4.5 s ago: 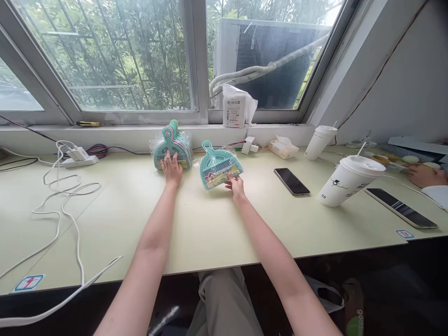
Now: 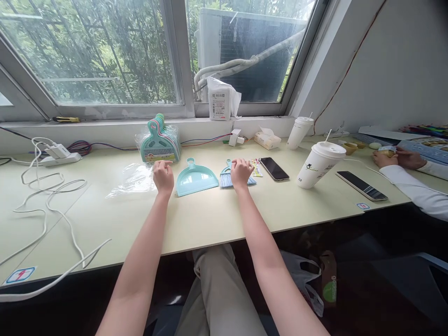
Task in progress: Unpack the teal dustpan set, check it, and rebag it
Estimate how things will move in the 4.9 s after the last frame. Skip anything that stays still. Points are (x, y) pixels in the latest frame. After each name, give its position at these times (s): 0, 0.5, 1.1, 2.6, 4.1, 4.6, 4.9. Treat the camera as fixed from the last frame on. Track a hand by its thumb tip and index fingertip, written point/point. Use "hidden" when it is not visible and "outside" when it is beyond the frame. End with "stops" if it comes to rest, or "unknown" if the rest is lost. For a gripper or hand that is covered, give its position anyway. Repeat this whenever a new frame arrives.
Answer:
teal dustpan: (195, 179) (195, 179) (200, 181) (220, 180) (186, 168) stops
small teal hand brush: (232, 175) (234, 174) (235, 178) (218, 179) (185, 166) stops
colorful paper label card: (256, 168) (256, 168) (256, 168) (256, 168) (226, 168) (226, 166) (203, 182)
left hand: (167, 166)/(173, 163) (171, 168)/(177, 164) (185, 177)/(183, 180) (193, 180)/(203, 179) (181, 168)/(177, 165) (180, 170)/(178, 166) (185, 169)/(183, 164)
right hand: (236, 163)/(233, 163) (225, 169)/(225, 170) (231, 174)/(231, 170) (213, 179)/(212, 177) (237, 172)/(236, 172) (234, 166)/(234, 164) (207, 177)/(204, 176)

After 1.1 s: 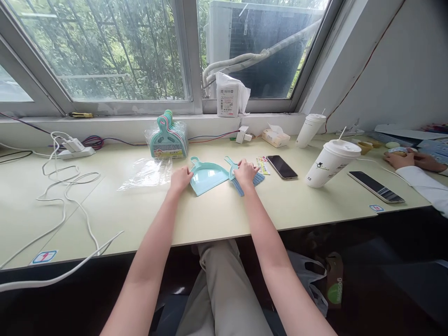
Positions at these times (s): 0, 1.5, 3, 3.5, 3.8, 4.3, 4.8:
teal dustpan: (207, 176) (227, 176) (194, 164) (193, 165) (195, 164) (206, 165) (210, 160)
small teal hand brush: (242, 175) (225, 175) (193, 162) (193, 163) (195, 163) (206, 163) (209, 159)
colorful paper label card: (263, 165) (263, 165) (233, 165) (233, 162) (210, 177) (210, 175) (216, 166)
left hand: (192, 173)/(190, 176) (200, 175)/(209, 175) (189, 164)/(185, 160) (188, 165)/(185, 161) (193, 165)/(190, 160) (203, 171)/(201, 164) (185, 158)/(187, 160)
right hand: (238, 171)/(238, 166) (219, 175)/(219, 173) (243, 169)/(242, 170) (241, 163)/(241, 161) (214, 173)/(212, 172) (221, 165)/(225, 157) (217, 166)/(220, 164)

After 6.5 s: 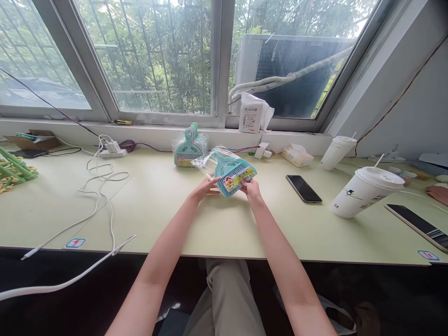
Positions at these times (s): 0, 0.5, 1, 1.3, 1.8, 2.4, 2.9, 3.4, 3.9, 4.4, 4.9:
teal dustpan: (232, 173) (228, 174) (231, 170) (222, 181) (223, 182) (224, 184) (215, 188) (220, 183) (235, 167) (233, 167) (229, 165)
small teal hand brush: (230, 171) (226, 172) (230, 168) (220, 179) (220, 181) (221, 182) (213, 187) (218, 182) (234, 165) (232, 165) (229, 163)
colorful paper label card: (238, 178) (235, 179) (239, 174) (228, 183) (227, 185) (230, 187) (225, 194) (228, 189) (240, 175) (238, 174) (235, 175)
clear plastic bag: (216, 162) (220, 163) (225, 165) (218, 179) (214, 180) (214, 184) (208, 188) (212, 183) (232, 168) (232, 169) (229, 167)
left hand: (222, 178)/(224, 175) (222, 176)/(224, 174) (214, 172)/(202, 170) (208, 166)/(213, 168) (220, 179)/(222, 178) (222, 193)/(228, 187) (222, 187)/(226, 177) (228, 185)/(232, 173) (232, 178)/(227, 170) (228, 175)/(225, 167) (227, 177)/(222, 165)
right hand: (238, 178)/(240, 177) (235, 178)/(237, 177) (238, 176)/(240, 175) (228, 183)/(231, 180) (227, 184)/(228, 181) (229, 185)/(230, 182) (222, 189)/(224, 186) (226, 184)/(229, 181) (241, 174)/(244, 173) (240, 175)/(242, 173) (237, 176)/(237, 172)

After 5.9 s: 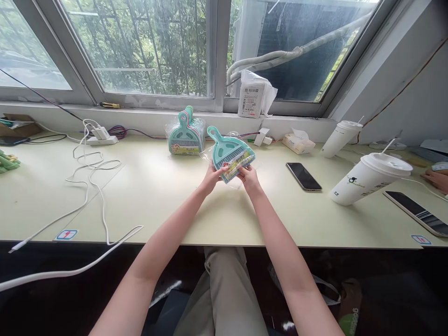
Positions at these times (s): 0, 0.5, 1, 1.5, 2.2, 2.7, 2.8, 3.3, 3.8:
teal dustpan: (230, 155) (230, 152) (230, 153) (231, 153) (228, 154) (219, 157) (220, 158) (226, 164) (231, 155)
small teal hand brush: (230, 153) (229, 151) (229, 151) (230, 152) (228, 152) (218, 156) (219, 156) (226, 163) (232, 154)
colorful paper label card: (237, 164) (235, 163) (235, 164) (237, 163) (233, 163) (222, 167) (224, 167) (227, 176) (231, 166)
clear plastic bag: (229, 158) (229, 155) (229, 155) (231, 155) (228, 156) (219, 160) (220, 161) (225, 168) (231, 158)
left hand: (229, 168)/(224, 156) (227, 167)/(220, 153) (226, 168)/(220, 154) (228, 168)/(222, 156) (223, 167)/(221, 157) (212, 165)/(215, 163) (213, 166)/(215, 164) (219, 167)/(219, 162) (218, 166)/(212, 154)

